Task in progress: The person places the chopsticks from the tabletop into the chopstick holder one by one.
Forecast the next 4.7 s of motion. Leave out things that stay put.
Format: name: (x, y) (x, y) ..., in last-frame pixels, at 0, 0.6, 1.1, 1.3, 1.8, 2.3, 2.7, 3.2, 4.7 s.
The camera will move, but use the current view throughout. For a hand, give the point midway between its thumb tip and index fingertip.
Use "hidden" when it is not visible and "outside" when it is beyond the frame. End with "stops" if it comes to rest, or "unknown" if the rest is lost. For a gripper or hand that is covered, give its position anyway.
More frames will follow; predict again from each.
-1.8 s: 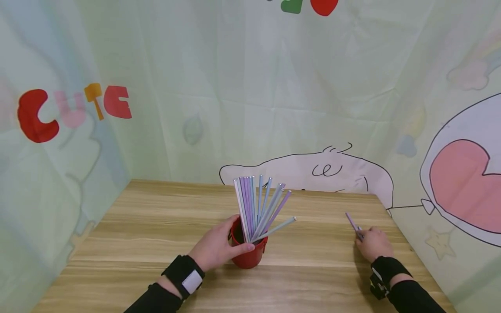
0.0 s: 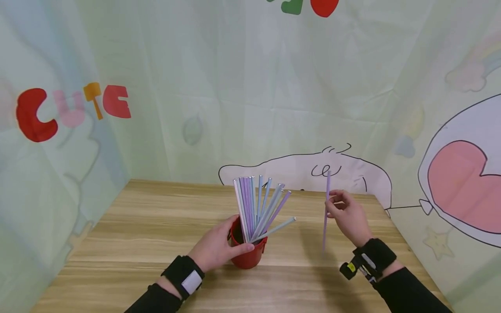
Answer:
purple chopstick: (326, 211) (318, 188) (307, 193) (303, 196) (298, 202) (288, 212) (280, 220) (274, 231) (273, 231)
light blue chopstick: (378, 264) (378, 264) (378, 264) (378, 264) (378, 264) (378, 264) (378, 264) (378, 264) (371, 254)
right hand: (316, 197) (309, 182) (303, 184) (301, 186) (295, 193) (284, 206) (275, 216) (274, 224) (354, 237)

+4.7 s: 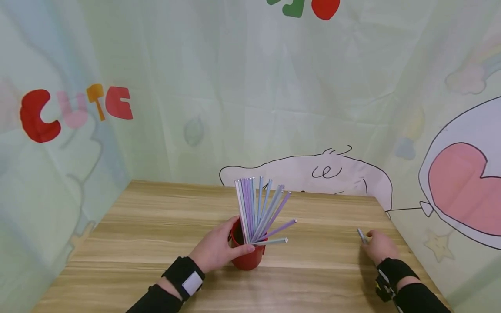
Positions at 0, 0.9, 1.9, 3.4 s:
light blue chopstick: (372, 256) (368, 250) (318, 186) hidden
right hand: (354, 239) (348, 232) (307, 178) unknown

